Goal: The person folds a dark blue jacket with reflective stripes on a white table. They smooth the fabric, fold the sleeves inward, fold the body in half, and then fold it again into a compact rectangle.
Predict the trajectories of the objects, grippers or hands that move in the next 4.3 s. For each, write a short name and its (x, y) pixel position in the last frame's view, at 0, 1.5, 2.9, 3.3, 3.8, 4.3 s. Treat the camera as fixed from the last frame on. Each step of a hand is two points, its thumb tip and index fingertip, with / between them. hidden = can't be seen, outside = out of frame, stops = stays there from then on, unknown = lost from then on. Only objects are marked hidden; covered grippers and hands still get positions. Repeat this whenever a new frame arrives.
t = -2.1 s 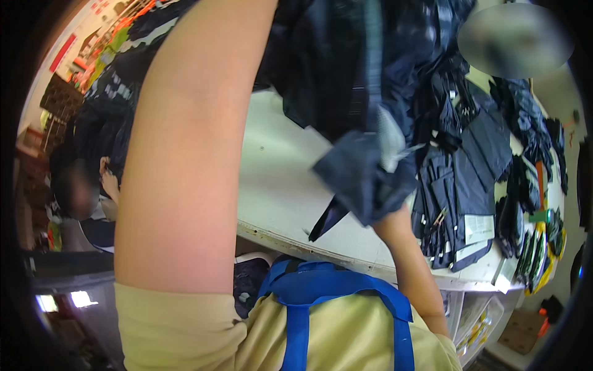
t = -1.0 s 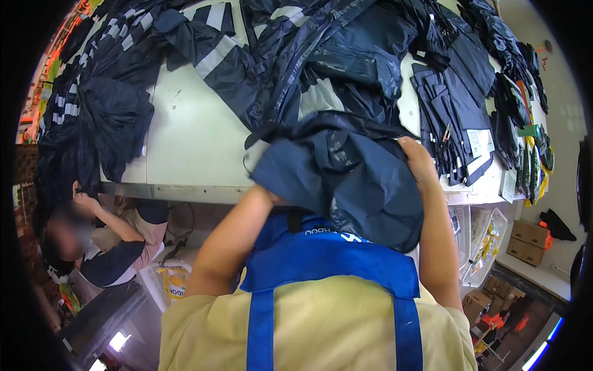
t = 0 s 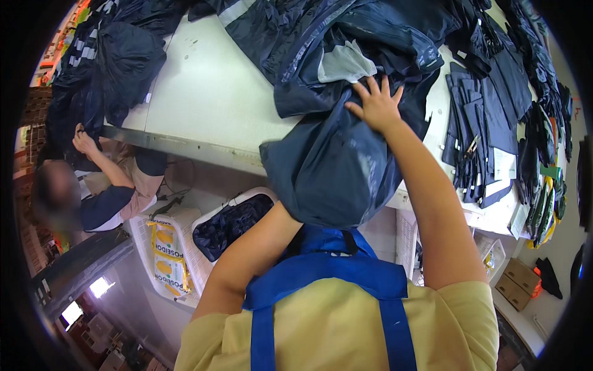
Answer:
dark blue jacket with reflective stripes: (347, 74) (355, 87) (359, 97) (360, 83) (364, 80) (357, 74)
left hand: (311, 150)/(328, 148) (270, 186)/(260, 165) (288, 186)/(271, 171) (362, 176)/(359, 162) (348, 176)/(356, 159) (329, 143)/(347, 129)
right hand: (348, 106)/(356, 82) (421, 181)/(421, 177) (344, 183)/(351, 150) (397, 137)/(395, 126) (360, 189)/(358, 161) (382, 196)/(369, 176)

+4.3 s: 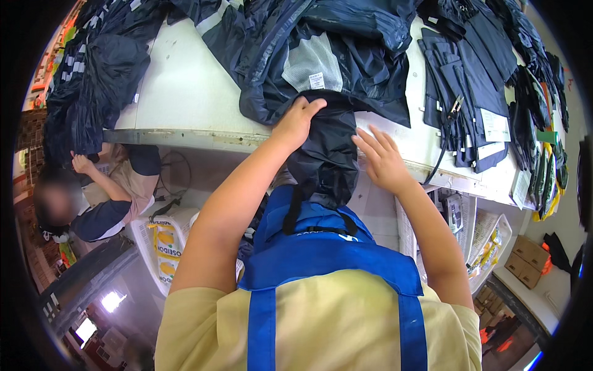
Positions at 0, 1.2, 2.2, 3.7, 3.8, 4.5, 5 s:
dark blue jacket with reflective stripes: (324, 51) (319, 45) (319, 48) (317, 7) (319, 8) (315, 8) (314, 20)
left hand: (305, 121)/(320, 104) (324, 126)/(325, 113) (316, 151)/(315, 131) (303, 116)/(303, 103) (303, 118)/(303, 103) (295, 105)/(301, 81) (339, 100)/(341, 91)
right hand: (364, 168)/(346, 147) (325, 147)/(313, 135) (332, 142)/(329, 126) (320, 114)/(326, 106) (321, 113)/(326, 105) (336, 104)/(340, 97) (349, 94)/(348, 87)

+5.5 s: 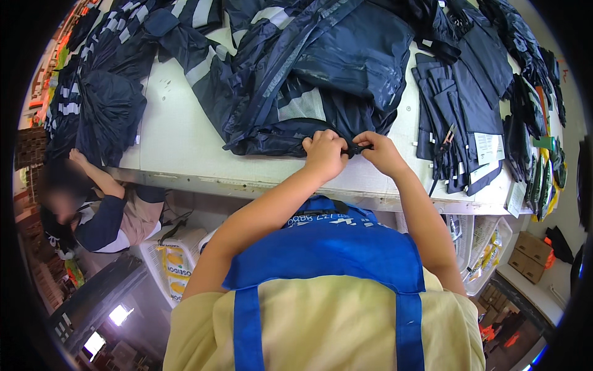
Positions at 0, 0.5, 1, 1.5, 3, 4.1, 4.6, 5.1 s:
dark blue jacket with reflective stripes: (310, 70) (305, 68) (311, 72) (313, 73) (331, 88) (306, 97) (309, 90) (290, 73)
left hand: (346, 158)/(343, 152) (342, 160)/(337, 159) (245, 126)/(241, 129) (251, 104)/(248, 114) (329, 100)/(345, 98) (244, 149)/(231, 141) (239, 134)/(250, 127) (212, 87)/(202, 71)
right hand: (365, 153)/(357, 143) (350, 161)/(351, 155) (387, 135)/(390, 132) (408, 111)/(407, 114) (377, 183)/(382, 152) (368, 182)/(372, 165) (329, 147)/(331, 120) (330, 138)/(327, 109)

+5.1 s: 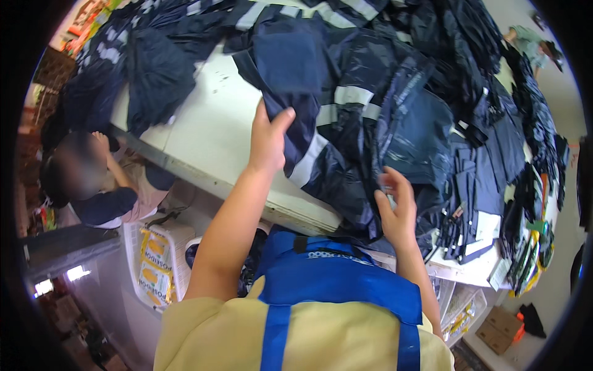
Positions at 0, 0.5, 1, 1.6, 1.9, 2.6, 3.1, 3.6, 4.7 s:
dark blue jacket with reflective stripes: (366, 130) (390, 157) (406, 167) (405, 171) (403, 171) (403, 173) (405, 170) (405, 167) (388, 160)
thread snips with black cord: (457, 211) (457, 211) (448, 214) (427, 219) (428, 219) (406, 226) (408, 227) (404, 228) (487, 218)
left hand: (289, 112)/(282, 91) (359, 206)/(369, 187) (366, 212)/(379, 196) (375, 221)/(401, 206) (371, 228)/(398, 209) (371, 232)/(401, 213) (373, 234)/(403, 213) (373, 235)/(403, 215) (367, 223)/(381, 197)
right hand: (380, 196)/(383, 170) (384, 191)/(384, 176) (457, 199)/(467, 204) (416, 222)/(422, 195) (415, 226)/(421, 199) (408, 232)/(415, 217) (407, 236)/(416, 219) (406, 237)/(414, 222) (471, 214)/(470, 209)

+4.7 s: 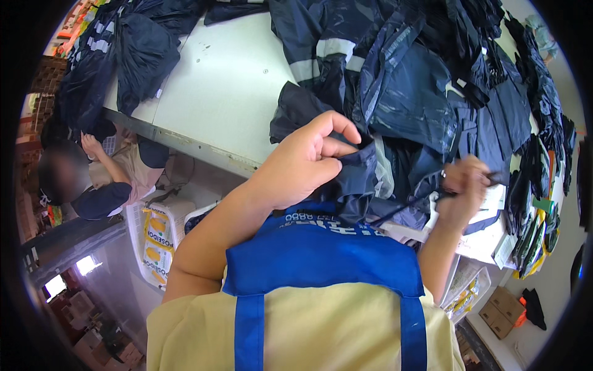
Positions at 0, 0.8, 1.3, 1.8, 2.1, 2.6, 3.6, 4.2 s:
dark blue jacket with reflective stripes: (361, 97) (363, 91) (348, 77) (351, 81) (357, 89) (356, 92) (330, 104) (333, 101)
thread snips with black cord: (489, 179) (378, 147) (387, 135) (395, 123) (339, 158) (369, 138) (425, 166) (414, 108)
left hand: (341, 170)/(356, 140) (330, 165)/(342, 139) (333, 175)/(357, 150) (344, 178)/(345, 158) (185, 102)/(169, 93) (314, 104)/(300, 83) (262, 128)/(259, 132) (270, 79)/(268, 79)
right hand: (471, 172)/(469, 167) (382, 171)/(363, 132) (378, 136)/(361, 135) (361, 127)/(371, 129) (328, 165)/(343, 151) (357, 144)/(365, 147) (415, 170)/(413, 168) (408, 112)/(407, 113)

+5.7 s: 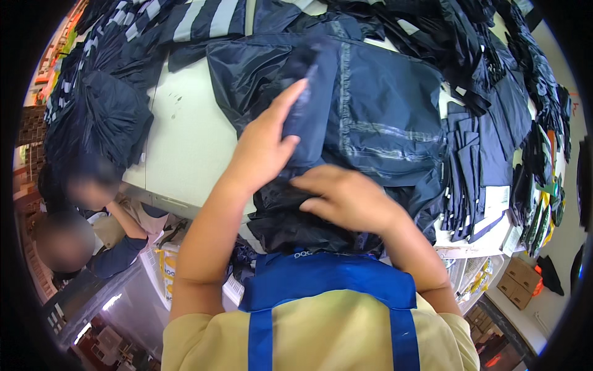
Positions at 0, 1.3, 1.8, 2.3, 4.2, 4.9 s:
dark blue jacket with reflective stripes: (338, 130) (292, 154) (293, 150) (293, 160) (306, 178) (315, 176)
thread snips with black cord: hidden (312, 136) (315, 206) (342, 190) (352, 221) (392, 210)
left hand: (295, 141)/(289, 81) (259, 186)/(253, 165) (267, 194)/(273, 177) (265, 194)/(272, 178) (300, 231)/(305, 235) (307, 231)/(312, 235)
right hand: (318, 200)/(308, 175) (282, 166)/(277, 135) (308, 181)/(293, 173) (327, 209)/(335, 176) (352, 242)/(363, 212) (374, 225)/(383, 206)

